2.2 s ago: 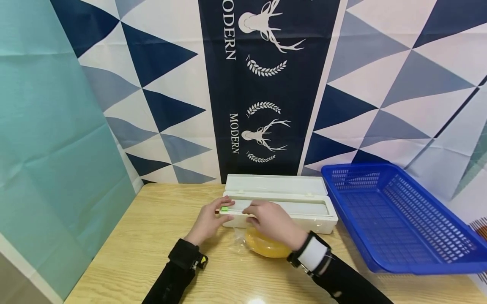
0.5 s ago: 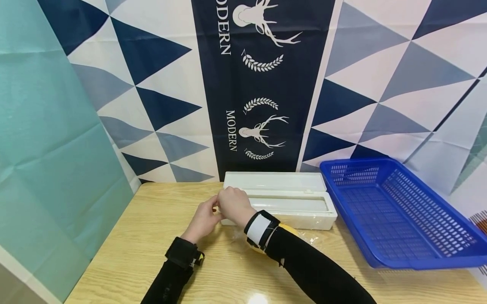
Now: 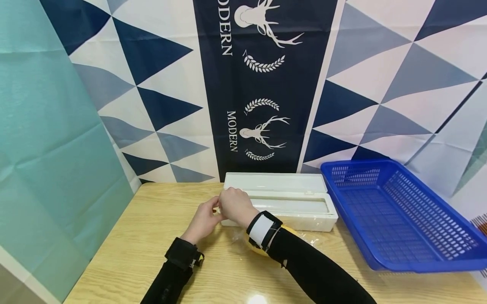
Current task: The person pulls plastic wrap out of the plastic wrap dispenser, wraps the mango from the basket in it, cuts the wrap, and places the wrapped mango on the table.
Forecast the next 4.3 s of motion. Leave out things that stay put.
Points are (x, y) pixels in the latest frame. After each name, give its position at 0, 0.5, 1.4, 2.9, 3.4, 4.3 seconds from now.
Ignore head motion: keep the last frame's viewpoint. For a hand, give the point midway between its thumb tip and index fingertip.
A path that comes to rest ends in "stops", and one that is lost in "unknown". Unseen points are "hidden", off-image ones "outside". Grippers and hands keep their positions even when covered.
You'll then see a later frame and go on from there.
right hand: (232, 209) (232, 210) (233, 211) (241, 209) (243, 209) (247, 210)

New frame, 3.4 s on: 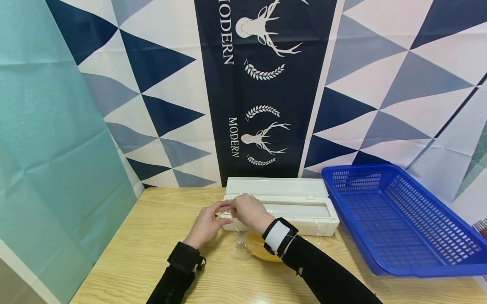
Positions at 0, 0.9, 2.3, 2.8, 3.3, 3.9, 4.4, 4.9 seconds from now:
right hand: (245, 213) (249, 214) (252, 215) (254, 215) (255, 215) (257, 216) (261, 216) (266, 216)

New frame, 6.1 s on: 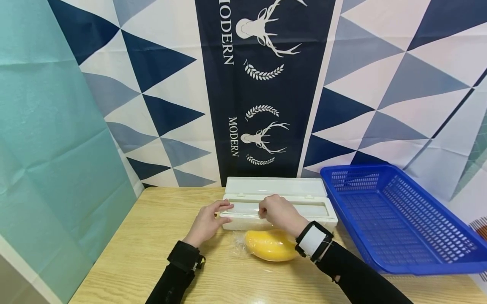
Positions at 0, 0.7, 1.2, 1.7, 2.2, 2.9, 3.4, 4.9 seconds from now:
right hand: (274, 215) (278, 215) (280, 215) (280, 216) (281, 216) (281, 217) (283, 217) (292, 217)

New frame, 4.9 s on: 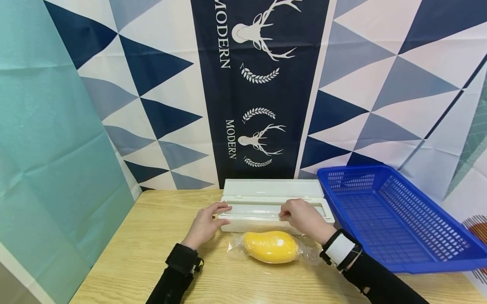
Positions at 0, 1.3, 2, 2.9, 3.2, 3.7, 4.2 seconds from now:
right hand: (289, 218) (296, 219) (300, 220) (305, 219) (306, 219) (308, 219) (310, 219)

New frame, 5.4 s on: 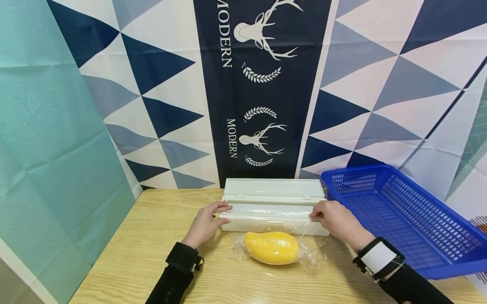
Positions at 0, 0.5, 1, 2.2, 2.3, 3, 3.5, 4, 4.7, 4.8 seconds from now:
right hand: (319, 219) (322, 219) (325, 219) (332, 219) (333, 219) (337, 222) (326, 221) (325, 223) (320, 220) (319, 220)

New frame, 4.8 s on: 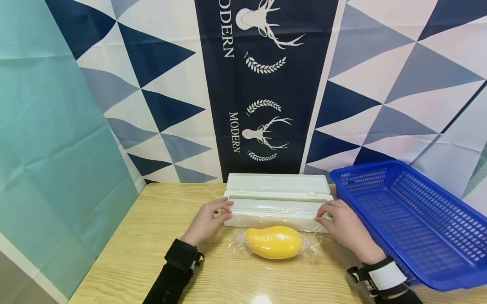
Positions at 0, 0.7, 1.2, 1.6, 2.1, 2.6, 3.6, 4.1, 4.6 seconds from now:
clear plastic wrap sheet: (276, 231) (276, 232) (277, 236) (279, 240) (296, 262) (300, 263) (276, 248) stops
left hand: (239, 215) (242, 218) (244, 224) (258, 225) (277, 241) (276, 248) (285, 239) (285, 237) (281, 243)
right hand: (325, 219) (320, 223) (314, 230) (311, 234) (307, 240) (305, 245) (280, 241) stops

